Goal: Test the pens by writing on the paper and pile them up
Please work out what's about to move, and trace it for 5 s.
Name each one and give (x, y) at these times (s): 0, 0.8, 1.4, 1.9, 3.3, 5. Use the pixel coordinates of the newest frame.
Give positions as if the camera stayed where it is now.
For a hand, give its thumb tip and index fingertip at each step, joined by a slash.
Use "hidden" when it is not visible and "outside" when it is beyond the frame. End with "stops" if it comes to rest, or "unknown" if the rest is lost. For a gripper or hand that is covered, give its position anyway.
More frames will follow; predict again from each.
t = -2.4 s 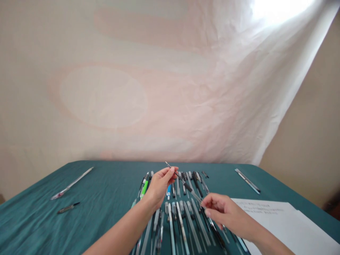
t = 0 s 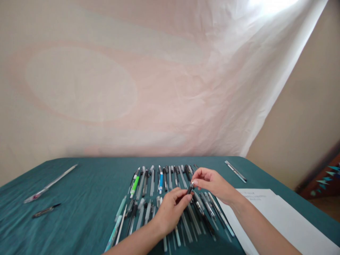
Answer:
clear pen with black grip: (187, 196) (186, 195) (183, 190) (184, 191) (184, 198) (196, 157)
left hand: (190, 195)/(196, 199) (190, 195)/(193, 203) (187, 190)/(192, 195) (188, 190)/(191, 197) (189, 190)/(192, 199) outside/(260, 225)
right hand: (194, 182)/(194, 181) (193, 187)/(192, 185) (191, 181)/(185, 179) (190, 180)/(186, 180) (190, 179)/(185, 179) (206, 157)/(205, 154)

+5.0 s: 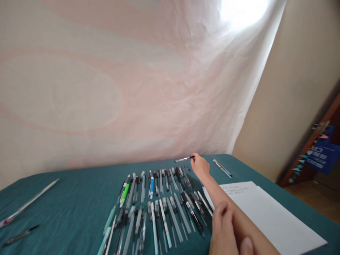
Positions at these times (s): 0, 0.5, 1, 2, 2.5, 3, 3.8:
clear pen with black grip: (184, 159) (194, 157) (198, 156) (260, 183) stops
left hand: (256, 250)/(238, 215) outside/(237, 227) outside outside/(240, 250) unknown
right hand: (193, 159)/(193, 155) (199, 159)/(199, 157) (202, 160)/(202, 158) (247, 184)/(245, 184) (251, 186)/(253, 191) stops

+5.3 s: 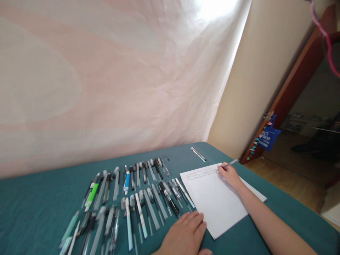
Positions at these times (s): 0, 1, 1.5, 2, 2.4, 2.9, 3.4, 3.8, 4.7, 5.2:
clear pen with black grip: (228, 165) (229, 164) (174, 157) (166, 164) (163, 175) (163, 174) (165, 175) (154, 169) (148, 176) (147, 173)
clear and black pen cap: (166, 158) (166, 158) (166, 158) (158, 164) (150, 169) (155, 170) (158, 175) hidden hidden hidden
right hand: (219, 167)/(221, 172) (220, 165)/(219, 169) (171, 158)/(171, 156) (159, 162)/(158, 159) (155, 168)/(150, 163) (159, 168)/(152, 169) (157, 170)/(157, 174) (171, 156)/(164, 163) (164, 164)/(159, 175) (163, 163)/(158, 174)

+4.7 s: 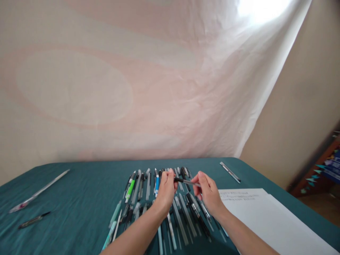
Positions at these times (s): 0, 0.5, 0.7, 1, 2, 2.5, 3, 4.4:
clear pen with black grip: (189, 183) (191, 179) (188, 176) (188, 179) (229, 171) stops
white pen: (219, 222) (219, 222) (219, 222) (219, 222) (219, 222) (219, 222) (217, 212) (210, 208)
left hand: (172, 169)/(174, 177) (173, 167)/(175, 175) (173, 166)/(173, 170) (176, 172)/(177, 172) (194, 208)/(195, 207) (192, 203)/(194, 204) (193, 203)/(193, 205) (198, 189)/(197, 193)
right hand: (200, 174)/(193, 183) (199, 172)/(192, 182) (195, 176)/(190, 181) (198, 184)/(198, 188) (233, 176)/(234, 177) (214, 179)/(215, 179) (212, 206)/(208, 196) (202, 198)/(204, 200)

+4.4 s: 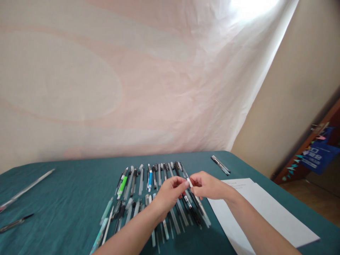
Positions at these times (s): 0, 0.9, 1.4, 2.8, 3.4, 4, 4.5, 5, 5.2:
white pen: (198, 200) (197, 198) (195, 200) (192, 194) (187, 192) (183, 197) (184, 197) (186, 198) (189, 199)
left hand: (189, 182)/(189, 186) (163, 160)/(163, 163) (165, 161)/(164, 164) (187, 178)/(186, 180) (179, 175)/(181, 179) (182, 179)/(183, 183) (183, 180)/(184, 184) (187, 182)/(187, 185) (190, 184)/(190, 186)
right hand: (193, 191)/(195, 192) (192, 194)/(194, 196) (193, 198)/(192, 200) (187, 183)/(187, 188) (199, 191)/(201, 195) (203, 199)/(202, 201) (207, 201)/(204, 203) (198, 179)/(197, 178) (196, 171)/(195, 170)

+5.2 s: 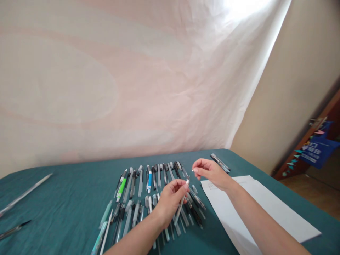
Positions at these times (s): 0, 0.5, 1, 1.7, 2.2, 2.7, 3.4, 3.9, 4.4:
white pen: (181, 203) (180, 202) (181, 200) (177, 192) (178, 192) (178, 194) (180, 199) (179, 201) (177, 190)
small silver pen tip cone: (193, 171) (189, 176) (188, 180) (183, 175) (183, 173) (182, 174) (181, 175) hidden hidden
left hand: (188, 184)/(189, 186) (190, 184)/(190, 187) (189, 184)/(190, 186) (183, 179)/(185, 180) (183, 178)/(185, 180) (182, 178)/(184, 180) (183, 179)/(185, 183) (182, 178)/(184, 183) (172, 173)/(174, 175)
right hand: (195, 171)/(194, 170) (192, 175)/(191, 174) (191, 181)/(187, 175) (186, 173)/(181, 173) (185, 174)/(180, 172) (184, 175)/(180, 174) (184, 175)/(178, 175) (182, 175)/(178, 176) (180, 192)/(171, 186)

